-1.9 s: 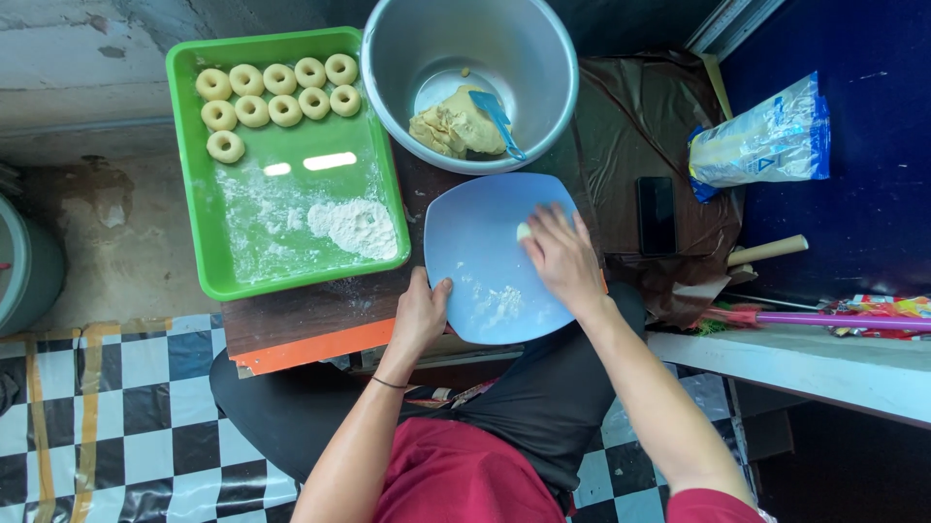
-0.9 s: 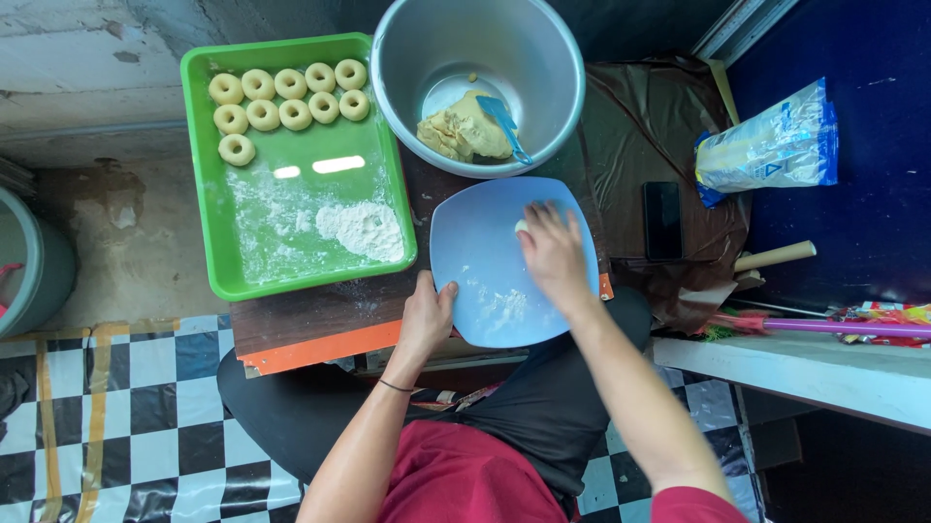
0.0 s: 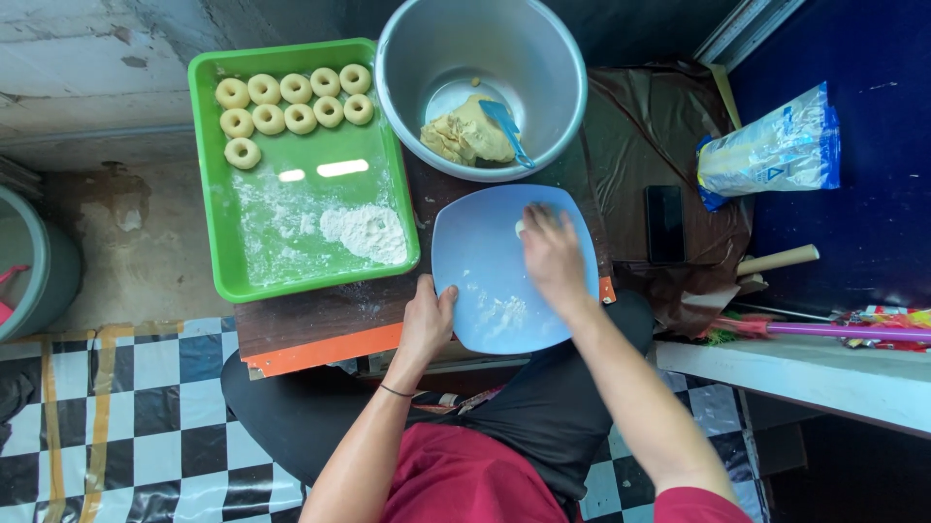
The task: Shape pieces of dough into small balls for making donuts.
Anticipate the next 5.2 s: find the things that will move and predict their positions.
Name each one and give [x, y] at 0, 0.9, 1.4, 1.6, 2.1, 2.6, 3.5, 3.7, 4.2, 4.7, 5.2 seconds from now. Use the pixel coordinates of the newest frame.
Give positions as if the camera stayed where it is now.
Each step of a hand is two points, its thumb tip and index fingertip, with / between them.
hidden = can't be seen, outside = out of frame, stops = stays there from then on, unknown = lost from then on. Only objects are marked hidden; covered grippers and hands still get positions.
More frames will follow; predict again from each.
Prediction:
small dough ball: [522, 228] [537, 254] [547, 272] [534, 293] [555, 305] [554, 307] [545, 313] [540, 308] [543, 308] [545, 310] [547, 314]
left hand: [451, 289]/[445, 296] [449, 286]/[443, 291] [448, 317]/[428, 281] [499, 313]/[503, 282] [534, 320]/[540, 287] [541, 308]/[550, 304] [529, 306]/[532, 308] [530, 317]/[529, 304] [522, 319]/[530, 283] [527, 305]/[529, 291] [537, 317]/[534, 302]
right hand: [519, 228]/[517, 208] [509, 238]/[503, 223] [569, 271]/[554, 245] [560, 288]/[540, 264] [574, 318]/[563, 278] [561, 317]/[559, 288] [544, 329]/[554, 287] [540, 325]/[547, 284] [536, 326]/[560, 281] [545, 327]/[561, 289] [548, 330]/[561, 295]

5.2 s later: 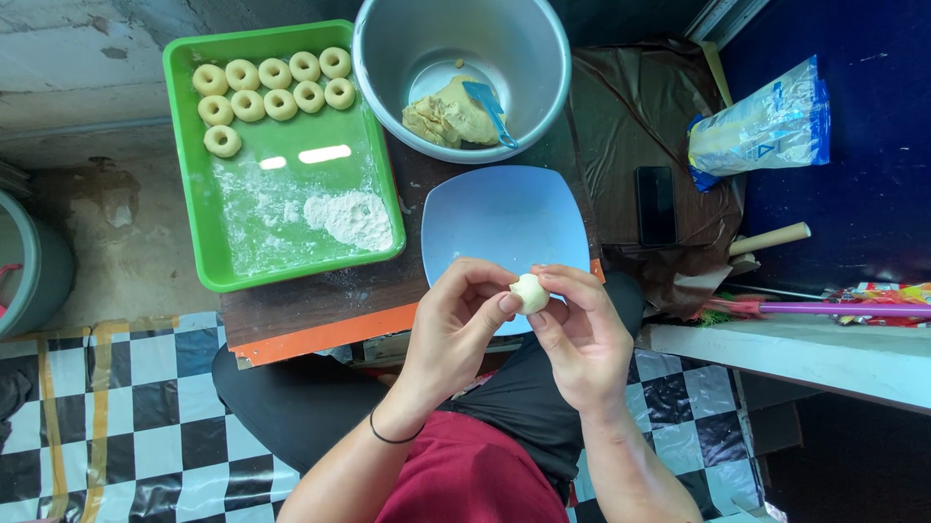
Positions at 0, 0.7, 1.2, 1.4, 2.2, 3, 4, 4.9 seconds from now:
left hand: [519, 297]/[517, 282] [520, 299]/[518, 297] [524, 300]/[526, 292] [523, 300]/[528, 291] [521, 298]/[523, 293] [522, 300]/[518, 276] [529, 315]/[524, 284] [522, 298]/[525, 286]
right hand: [531, 310]/[543, 274] [524, 321]/[545, 303] [525, 315]/[543, 286] [530, 316]/[549, 289] [528, 318]/[547, 280] [530, 312]/[544, 276] [525, 316]/[546, 293] [521, 314]/[531, 288]

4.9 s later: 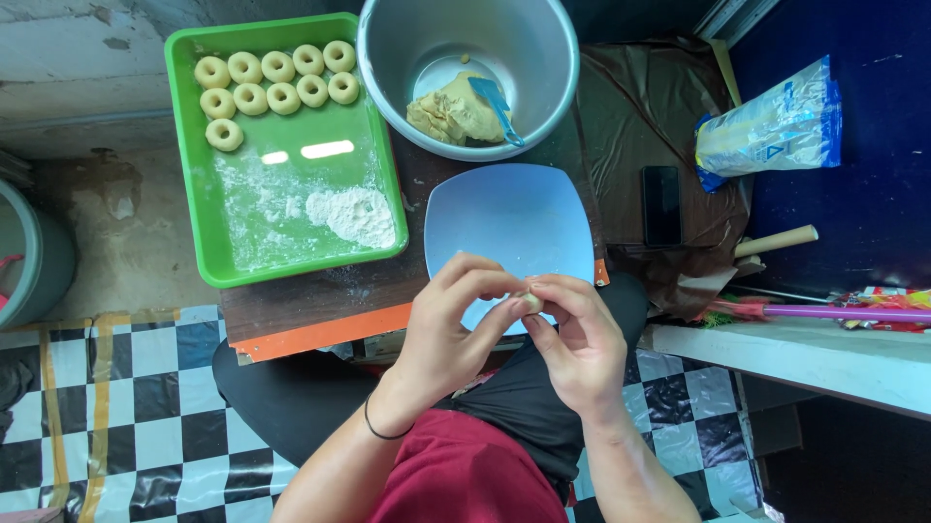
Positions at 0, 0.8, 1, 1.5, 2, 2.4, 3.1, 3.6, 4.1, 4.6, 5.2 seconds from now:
small dough ball: [532, 301] [534, 293] [542, 288] [502, 291] [494, 289] [495, 280] [489, 298] [501, 300] [514, 303] [507, 297] [509, 287]
left hand: [524, 297]/[528, 285] [520, 289]/[522, 286] [480, 274]/[515, 239] [461, 230]/[538, 216] [463, 224]/[532, 217] [487, 225]/[515, 203] [452, 228]/[509, 192] [457, 227]/[531, 209] [474, 228]/[546, 208] [476, 225]/[549, 215] [494, 227]/[527, 205]
right hand: [523, 313]/[534, 286] [531, 308]/[545, 278] [551, 301]/[557, 268] [483, 300]/[472, 280] [485, 302]/[487, 266] [488, 302]/[488, 264] [480, 307]/[476, 275] [478, 315]/[456, 287] [511, 312]/[501, 282] [505, 306]/[502, 268] [502, 310]/[520, 254]

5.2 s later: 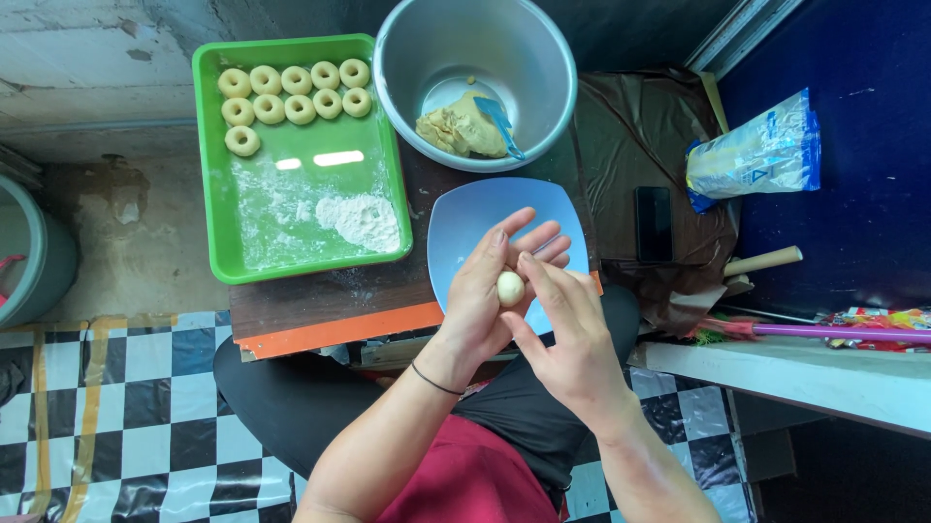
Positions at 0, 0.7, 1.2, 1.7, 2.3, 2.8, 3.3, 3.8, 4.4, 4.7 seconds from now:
left hand: [496, 231]/[528, 213] [482, 233]/[535, 233] [481, 225]/[541, 230] [466, 221]/[535, 215] [484, 230]/[535, 219] [473, 229]/[538, 225] [471, 229]/[538, 222] [472, 230]/[550, 222] [483, 228]/[545, 225] [474, 229]/[547, 212]
right hand: [503, 308]/[521, 255] [500, 311]/[505, 260] [496, 303]/[505, 261] [528, 312]/[534, 268] [504, 311]/[529, 262] [517, 317]/[526, 275] [500, 315]/[500, 280] [491, 308]/[481, 289] [500, 315]/[497, 281] [511, 303]/[516, 277]

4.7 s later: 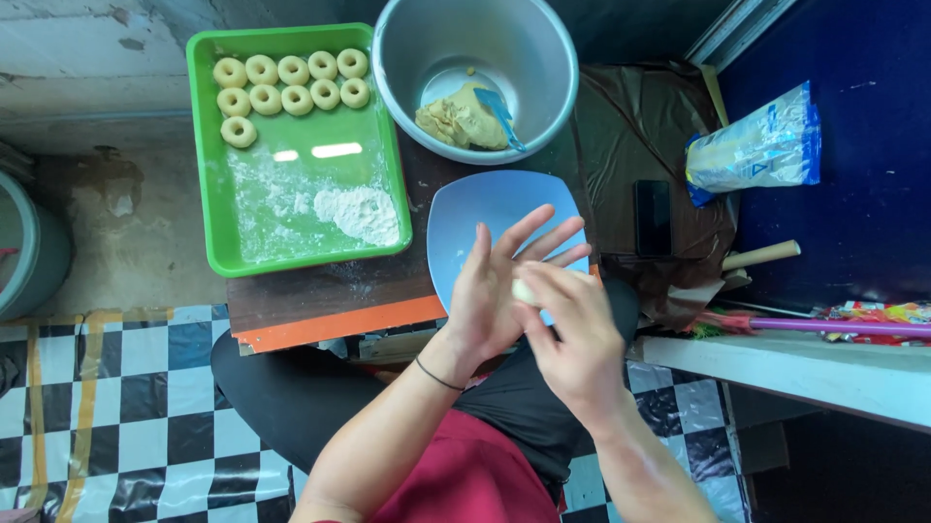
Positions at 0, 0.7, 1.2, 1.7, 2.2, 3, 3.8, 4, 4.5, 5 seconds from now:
small dough ball: [525, 291] hidden hidden [563, 305] [536, 286] [504, 294] [536, 299] [501, 291] [522, 304] [548, 319]
left hand: [477, 224]/[550, 209] [487, 234]/[552, 232] [475, 228]/[549, 220] [471, 226]/[544, 215] [474, 227]/[540, 215] [484, 233]/[537, 241] [462, 229]/[537, 207] [484, 230]/[545, 230] [480, 234]/[542, 226] [469, 228]/[543, 223]
right hand: [513, 299]/[519, 273] [496, 309]/[486, 283] [521, 314]/[514, 300] [550, 314]/[563, 287] [534, 302]/[535, 276] [522, 327]/[544, 290] [524, 314]/[536, 286] [501, 317]/[504, 284] [492, 310]/[480, 277] [543, 329]/[554, 310]

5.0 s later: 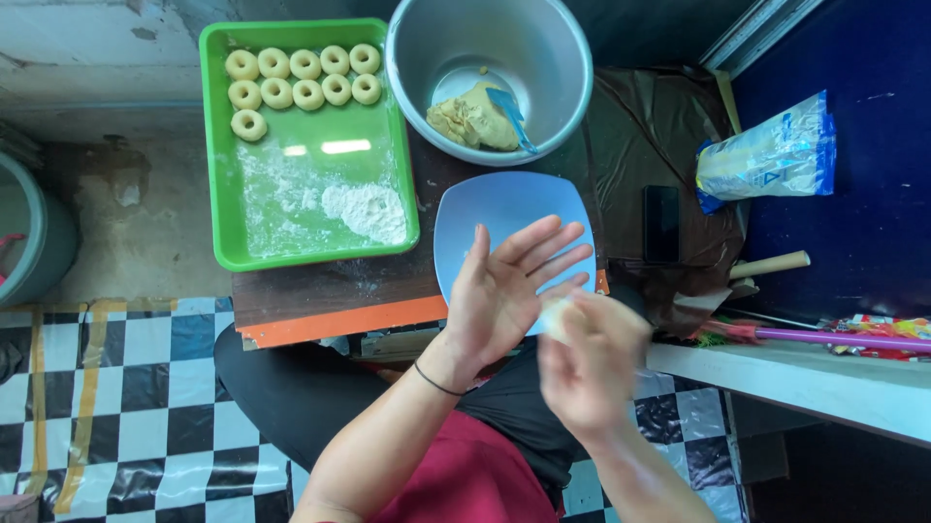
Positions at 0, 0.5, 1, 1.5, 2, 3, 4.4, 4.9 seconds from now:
small dough ball: [557, 318] [583, 318] [554, 301] [510, 297] [507, 298] [510, 292] [558, 309] [545, 301]
right hand: [551, 328]/[563, 309] [573, 328]/[584, 305] [547, 315]/[556, 287] [514, 310]/[507, 292] [500, 304]/[498, 284] [528, 315]/[536, 283] [544, 320]/[560, 289] [528, 314]/[547, 277]

